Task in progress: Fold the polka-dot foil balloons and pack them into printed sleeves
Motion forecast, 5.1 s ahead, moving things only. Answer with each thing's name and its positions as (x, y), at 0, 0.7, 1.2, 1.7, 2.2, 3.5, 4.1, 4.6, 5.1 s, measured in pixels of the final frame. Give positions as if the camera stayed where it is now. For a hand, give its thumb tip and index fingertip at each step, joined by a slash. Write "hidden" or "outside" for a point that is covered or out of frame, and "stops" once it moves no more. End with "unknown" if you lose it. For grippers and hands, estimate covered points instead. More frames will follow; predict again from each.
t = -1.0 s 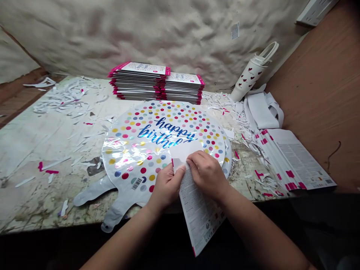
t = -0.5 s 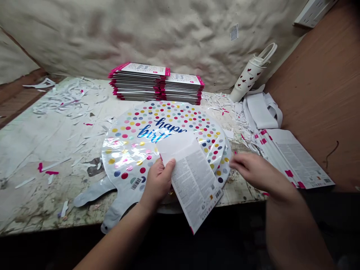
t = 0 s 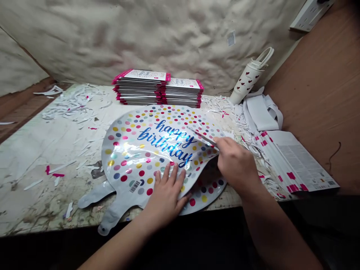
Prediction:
white and pink printed sleeve: (204, 138) (181, 161) (180, 155) (181, 149) (180, 149) (184, 146) (195, 84) (176, 81) (184, 82)
left hand: (190, 194)/(187, 172) (168, 184)/(180, 174) (177, 189)/(180, 184) (178, 176)/(177, 174) (176, 165)/(174, 165) (184, 167)/(186, 159) (184, 193)/(191, 173) (185, 191)/(190, 172) (182, 186)/(186, 171)
right hand: (222, 148)/(211, 139) (205, 170)/(196, 157) (196, 183)/(194, 185) (192, 175)/(179, 165) (190, 175)/(184, 166) (196, 176)/(193, 160) (211, 80)/(211, 83) (178, 68)/(184, 66) (193, 182)/(179, 160)

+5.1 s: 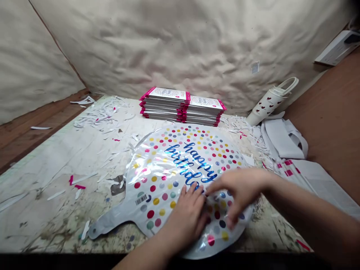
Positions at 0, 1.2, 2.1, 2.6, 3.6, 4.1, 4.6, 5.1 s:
polka-dot birthday foil balloon: (188, 169) (194, 184) (195, 171) (195, 167) (193, 167) (192, 164) (178, 162) (172, 160)
left hand: (206, 217)/(207, 198) (150, 186)/(141, 195) (152, 172)/(145, 180) (171, 181)/(167, 162) (223, 212)/(207, 180) (221, 212)/(202, 179) (197, 229)/(195, 222) (152, 193)/(158, 187)
right hand: (226, 220)/(206, 187) (245, 183)/(253, 188) (249, 181)/(247, 177) (251, 177)/(250, 164) (240, 191)/(249, 174) (246, 172)/(263, 161) (167, 196)/(153, 174) (165, 183)/(164, 177)

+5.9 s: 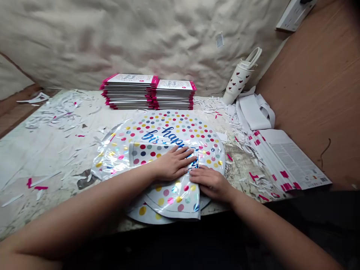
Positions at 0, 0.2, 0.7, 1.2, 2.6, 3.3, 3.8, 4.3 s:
polka-dot birthday foil balloon: (169, 180) (167, 180) (162, 173) (167, 169) (186, 167) (188, 166) (178, 158) (183, 184)
white and pink printed sleeve: (297, 157) (297, 157) (297, 157) (297, 157) (297, 157) (297, 157) (291, 151) hidden
left hand: (188, 171)/(197, 159) (193, 173)/(200, 157) (124, 170)/(128, 153) (172, 209)/(173, 182) (176, 174)/(171, 180) (187, 168)/(175, 170) (172, 158)/(171, 152) (176, 178)/(176, 177)
right hand: (196, 184)/(187, 182) (202, 195)/(194, 195) (192, 152)/(197, 162) (183, 168)/(188, 150) (201, 158)/(200, 161) (195, 164)/(199, 144) (283, 151)/(281, 144) unknown

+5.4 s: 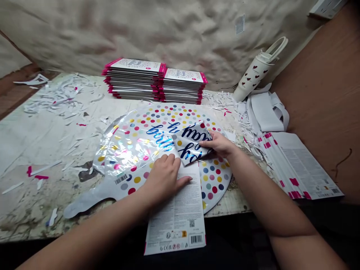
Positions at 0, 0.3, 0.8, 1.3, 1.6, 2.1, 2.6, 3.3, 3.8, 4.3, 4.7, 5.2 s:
polka-dot birthday foil balloon: (192, 143) (190, 141) (195, 151) (188, 157) (177, 160) (190, 157) hidden hidden hidden hidden hidden hidden
white and pink printed sleeve: (176, 206) (177, 208) (182, 210) (182, 213) (183, 219) (194, 163) (190, 195) (199, 200) (202, 199) (204, 167) (180, 172) (177, 162)
left hand: (191, 177)/(179, 168) (192, 176)/(178, 171) (195, 176)/(187, 180) (193, 175)/(190, 180) (192, 178)/(190, 180) (186, 179)/(162, 137) (177, 179)/(171, 149) (188, 186)/(182, 208) (190, 186)/(187, 205) (190, 196)/(186, 175) (168, 207)/(179, 198) (176, 182)/(170, 177)
right hand: (199, 144)/(199, 137) (197, 143)/(196, 137) (200, 153)/(197, 148) (185, 155)/(183, 151) (193, 166)/(186, 167) (211, 170)/(211, 156) (219, 172)/(216, 152) (193, 178)/(189, 180) (204, 175)/(197, 174) (205, 184)/(192, 165) (196, 203)/(189, 196) (193, 185)/(188, 173)

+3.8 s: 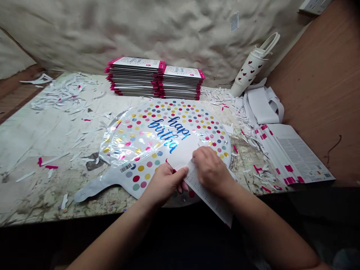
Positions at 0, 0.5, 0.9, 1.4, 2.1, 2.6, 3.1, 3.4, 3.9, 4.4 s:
white and pink printed sleeve: (201, 180) (202, 151) (181, 160) (178, 152) (178, 151) (181, 149) (187, 155) (203, 73) (187, 72) (187, 72)
left hand: (190, 169)/(188, 186) (190, 176)/(187, 159) (170, 191)/(180, 183) (177, 169)/(172, 165) (169, 164)/(171, 168) (174, 169)/(176, 174) (175, 158)/(178, 164) (149, 156)/(160, 158) (160, 207)/(170, 193) (173, 205)/(180, 198)
right hand: (203, 160)/(196, 161) (204, 167)/(192, 150) (196, 187)/(189, 181) (193, 172)/(188, 161) (189, 177)/(181, 171) (183, 174)/(179, 170) (225, 174)/(225, 161) (206, 83)/(202, 85) (171, 93)/(173, 100) (194, 201)/(184, 195)

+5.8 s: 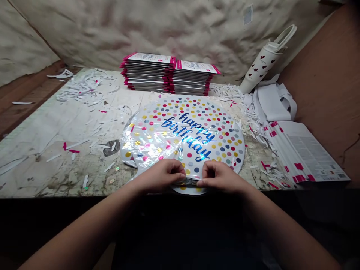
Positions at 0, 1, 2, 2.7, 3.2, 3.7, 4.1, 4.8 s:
polka-dot birthday foil balloon: (187, 138) (184, 138) (183, 138) (180, 132) (177, 132) (181, 128) (184, 122) (181, 117)
polka-dot birthday foil balloon: hidden hidden hidden hidden (172, 177) (177, 170) (185, 157) (185, 157)
left hand: (188, 177)/(184, 180) (177, 178)/(174, 180) (142, 166)/(129, 133) unknown
right hand: (197, 184)/(203, 181) (184, 184)/(188, 182) (190, 186)/(184, 182) (233, 134)/(226, 125) (189, 147)/(183, 129) (235, 173)/(226, 160) (231, 121)/(231, 126) (198, 121)/(203, 113)

